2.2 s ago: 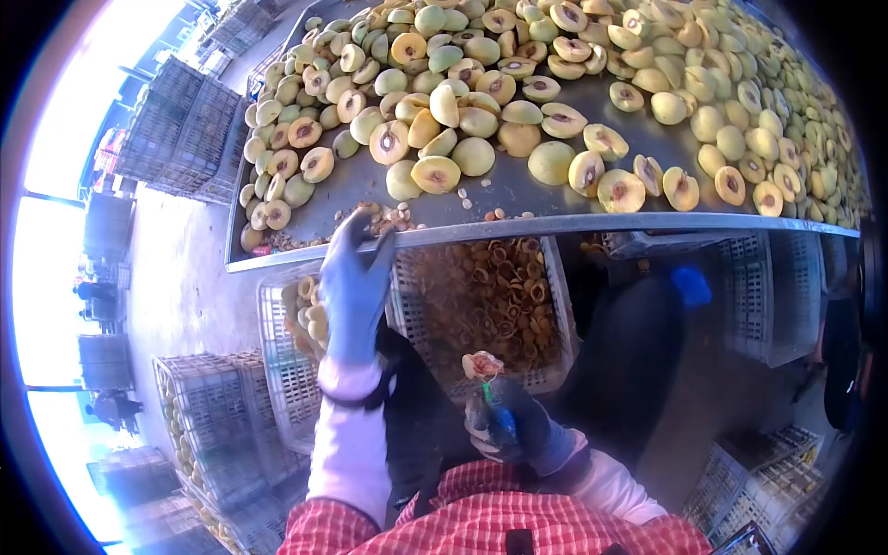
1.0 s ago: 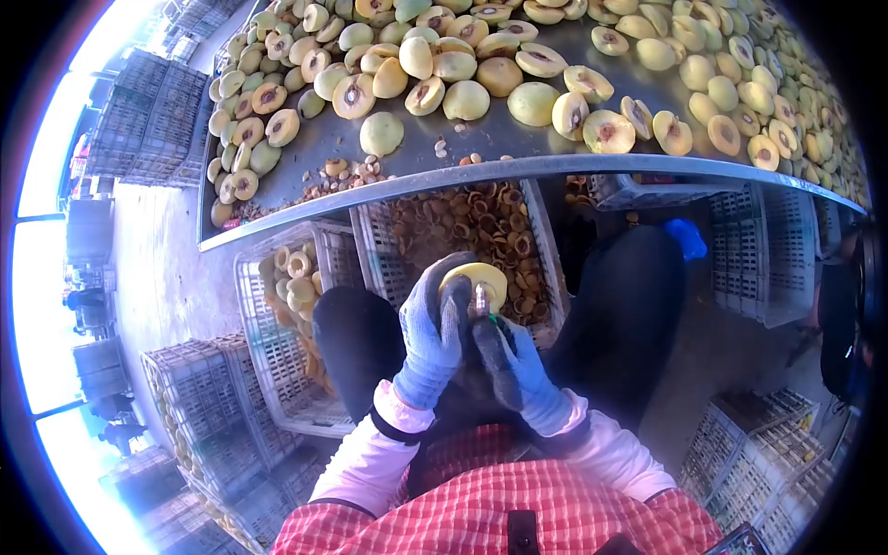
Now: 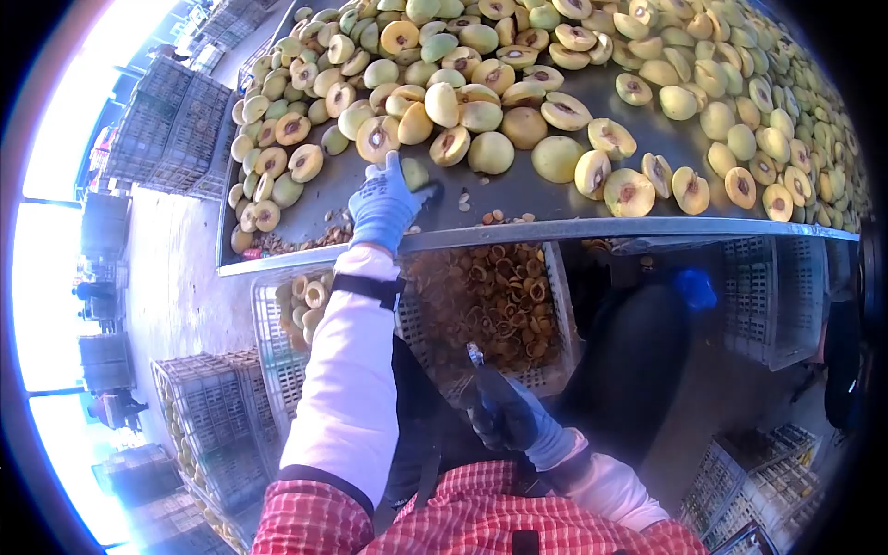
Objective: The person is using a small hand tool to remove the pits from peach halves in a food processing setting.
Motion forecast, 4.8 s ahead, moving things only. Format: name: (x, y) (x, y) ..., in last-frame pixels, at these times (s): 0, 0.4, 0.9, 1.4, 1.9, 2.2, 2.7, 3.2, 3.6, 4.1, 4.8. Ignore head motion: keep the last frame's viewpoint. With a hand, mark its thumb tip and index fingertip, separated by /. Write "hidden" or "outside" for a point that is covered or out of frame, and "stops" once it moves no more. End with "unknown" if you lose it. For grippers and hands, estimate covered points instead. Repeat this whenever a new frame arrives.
green-handled pitting tool: (480, 368) (521, 323) (510, 353) (511, 362) (510, 376) (520, 414) (511, 391) (498, 364) (552, 360) (512, 373) (545, 349)
greenish peach half: (411, 173) (502, 294) (495, 333) (494, 344) (500, 360) (507, 358) (358, 365) hidden hidden hidden hidden
greenish peach half: (490, 153) (490, 153) (490, 153) (490, 153) (490, 153) (490, 153) (490, 153) (496, 152) (486, 212) (501, 345) (483, 353)
left hand: (423, 180)/(387, 163) (489, 311)/(484, 249) (482, 342)/(472, 305) (483, 332)/(491, 313) (501, 347)/(520, 333) (520, 363)/(522, 329) (336, 359)/(342, 339) (498, 178)/(488, 126) (499, 236)/(480, 197) (488, 336)/(498, 315) (477, 338)/(495, 337)
right hand: (490, 371)/(471, 405) (513, 339)/(503, 344) (495, 373)/(486, 378) (499, 378)/(498, 367) (507, 390)/(490, 395) (527, 385)/(510, 431) (522, 378)/(505, 416) (507, 363)/(485, 396) (560, 363)/(531, 404) (500, 389)/(504, 371) (517, 371)/(527, 354)

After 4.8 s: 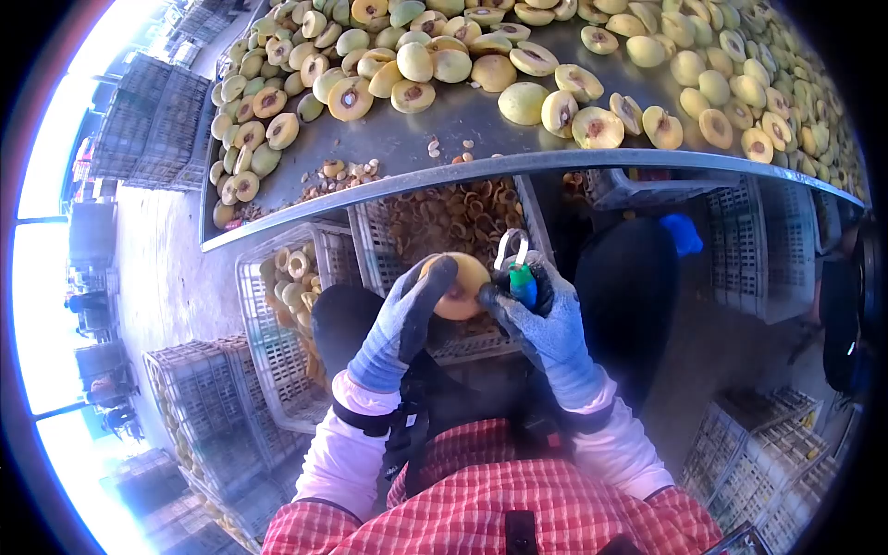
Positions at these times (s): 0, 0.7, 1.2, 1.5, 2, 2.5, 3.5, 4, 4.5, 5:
green-handled pitting tool: (519, 272) (494, 299) (500, 308) (500, 317) (502, 334) (491, 326) (533, 309) (480, 326) (480, 364) (436, 347)
greenish peach half: (457, 284) (466, 271) (479, 283) (478, 280) (465, 306) hidden hidden hidden hidden hidden
yellow peach half: (662, 128) (662, 128) (662, 128) (662, 128) (662, 128) (662, 128) (492, 236) (467, 299) (472, 320) hidden
left hand: (446, 262)/(468, 268) (444, 266)/(459, 259) (474, 275)/(476, 270) (481, 259)/(481, 244) (435, 282)/(467, 280) (409, 177)/(355, 128) (499, 221)/(499, 203) (437, 285)/(456, 263) (438, 293)/(478, 293) (307, 227)/(298, 217)
right hand: (491, 297)/(501, 280) (483, 314)/(492, 314) (490, 323)/(487, 310) (492, 311)/(470, 331) (518, 315)/(500, 366) (491, 311)/(476, 341) (540, 317)/(506, 343) (471, 352)/(477, 332) (484, 337)/(485, 389) (445, 329)/(435, 372)

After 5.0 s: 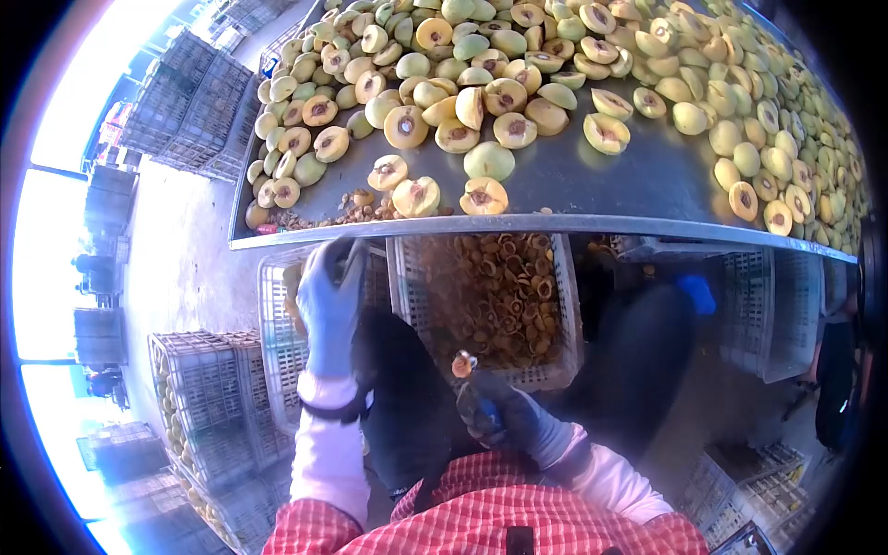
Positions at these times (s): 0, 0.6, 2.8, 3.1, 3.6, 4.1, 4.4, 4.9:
green-handled pitting tool: (472, 386) (515, 315) (526, 371) (506, 346) (483, 352) (517, 314) (486, 336) (508, 353)
greenish peach half: (387, 172) (387, 172) (387, 172) (387, 172) (387, 172) (475, 265) (472, 314) (496, 330)
yellow peach half: (416, 197) (495, 282) (471, 342) (464, 360) hidden hidden hidden hidden
left hand: (357, 252)/(347, 240) (499, 290)/(492, 244) (459, 332)/(465, 323) (473, 363)/(462, 336) (356, 239)/(333, 209) (452, 236)/(471, 228) (445, 295)/(468, 288) (500, 318)/(506, 300)
right hand: (482, 370)/(468, 408) (507, 330)/(502, 335) (531, 367)/(511, 398) (488, 367)/(499, 345) (475, 366)/(467, 368) (521, 321)/(491, 329) (482, 347)/(488, 335) (498, 366)/(486, 371)

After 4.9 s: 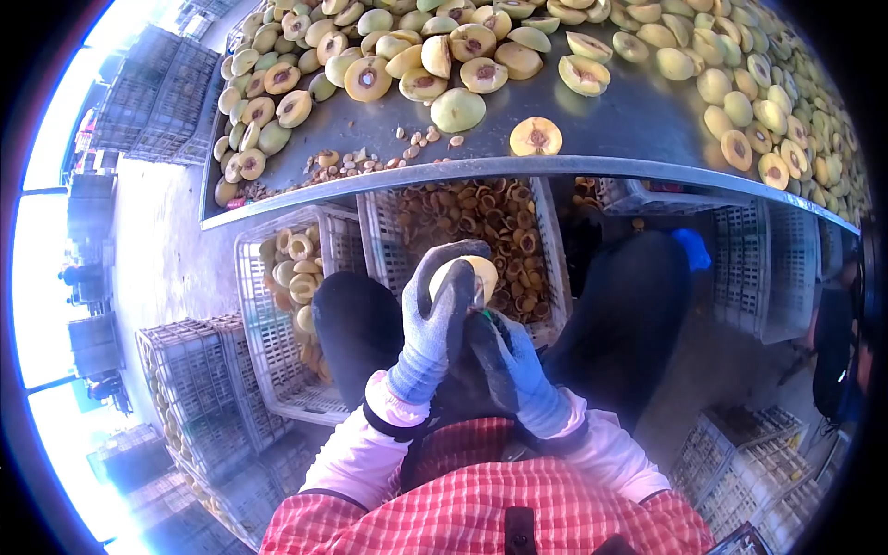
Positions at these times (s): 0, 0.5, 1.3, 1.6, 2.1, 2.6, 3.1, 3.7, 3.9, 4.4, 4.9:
green-handled pitting tool: (484, 309) (518, 327) (614, 14) outside (444, 9) (550, 53) (558, 288) (484, 315) (482, 312) (492, 360) (483, 330)
greenish peach half: (465, 282) (474, 299) hidden hidden hidden hidden hidden hidden hidden hidden hidden
heap of peach halves: (437, 33) (437, 33) (437, 33) (424, 43) (392, 84) (451, 96) stops
yellow peach half: hidden hidden hidden hidden hidden (357, 37) (516, 326) (450, 289) (452, 289) (471, 300) (321, 314)
left hand: (470, 268)/(477, 249) (431, 270)/(490, 276) (263, 61)/(237, 57) (264, 52)/(241, 54) (319, 41)/(304, 39) (359, 65)/(342, 25) (496, 363)/(486, 269) (442, 289)/(435, 254) (449, 293)/(439, 253) (485, 299)/(478, 262) (300, 306)/(302, 291)
right hand: (472, 324)/(461, 330) (529, 306)/(517, 360) (613, 19)/(619, 0) (603, 6)/outside (447, 26)/(441, 3) (534, 78)/(539, 64) (563, 309)/(530, 295) (474, 330)/(483, 317) (473, 333)/(471, 330) (500, 325)/(478, 372) (498, 319)/(469, 339)

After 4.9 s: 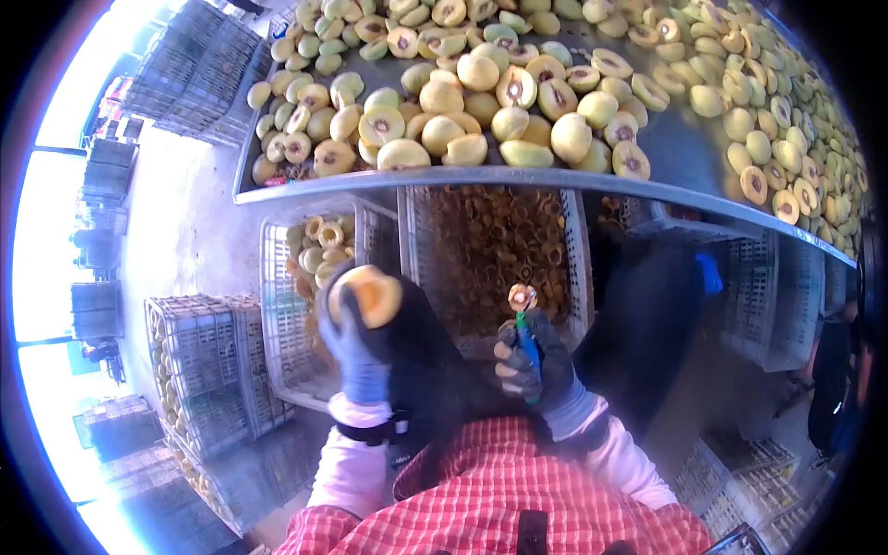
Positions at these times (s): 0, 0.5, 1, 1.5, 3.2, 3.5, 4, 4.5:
green-handled pitting tool: (523, 325) (510, 301) (512, 274) (510, 304) (525, 319) (508, 298) (565, 257) (522, 306)
yellow peach half: (402, 155) (415, 141) (474, 253) (498, 279) (297, 275) hidden hidden hidden
yellow peach half: (465, 150) (465, 150) (465, 150) (465, 150) (465, 150) (464, 154) (523, 262) (490, 284)
left hand: (347, 284)/(348, 271) (421, 156)/(411, 116) (471, 225)/(471, 218) (490, 261)/(488, 248) (300, 280)/(282, 274) (474, 156)/(435, 149) (533, 293)/(517, 213) (481, 272)/(491, 264)
right hand: (537, 317)/(510, 332) (516, 309)/(495, 317) (507, 288)/(508, 291) (503, 322)/(502, 315) (538, 312)/(511, 336) (516, 313)/(492, 315) (553, 264)/(533, 259) (516, 323)/(517, 317)

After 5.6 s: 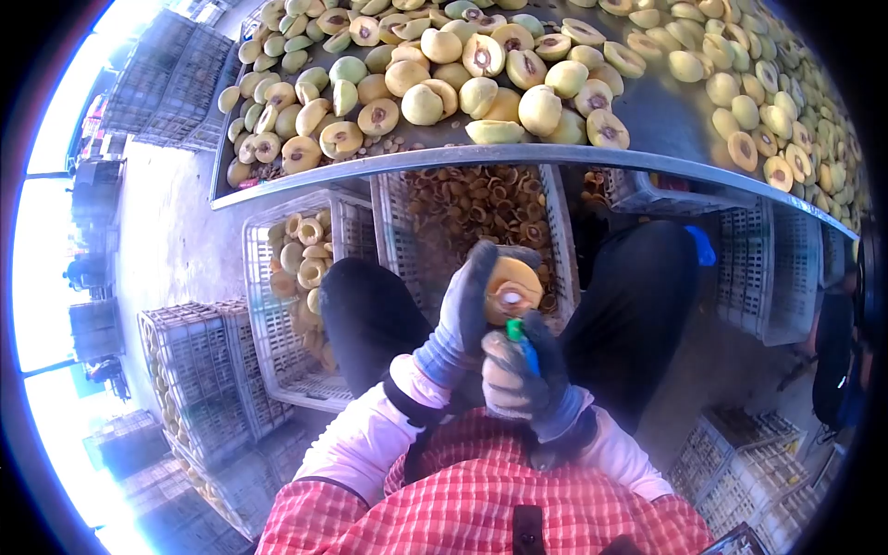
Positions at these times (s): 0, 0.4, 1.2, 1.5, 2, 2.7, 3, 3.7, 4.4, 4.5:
green-handled pitting tool: (516, 330) (494, 304) (520, 268) (527, 245) (511, 253) (502, 293) (507, 300) (514, 296) (512, 340) (514, 340)
yellow peach half: (509, 290) (407, 297) hidden hidden hidden hidden hidden hidden hidden hidden
yellow peach half: (341, 140) (341, 140) (341, 140) (368, 139) (467, 258) (487, 265) (490, 269) (496, 270) (501, 283) (503, 284)
left hand: (483, 253)/(517, 253) (369, 286)/(401, 261) (334, 142)/(307, 141) (356, 137)/(342, 138) (479, 251)/(480, 238) (455, 250)/(467, 232) (468, 257)/(471, 239) (495, 253)/(491, 239) (510, 283)/(508, 240) (516, 289)/(513, 247)
right hand: (534, 308)/(521, 360) (478, 324)/(476, 321) (503, 287)/(505, 276) (502, 261)/(504, 247) (490, 282)/(496, 262) (491, 306)/(502, 307) (496, 311)/(502, 302) (502, 313)/(504, 296) (516, 310)/(504, 354) (520, 310)/(512, 354)

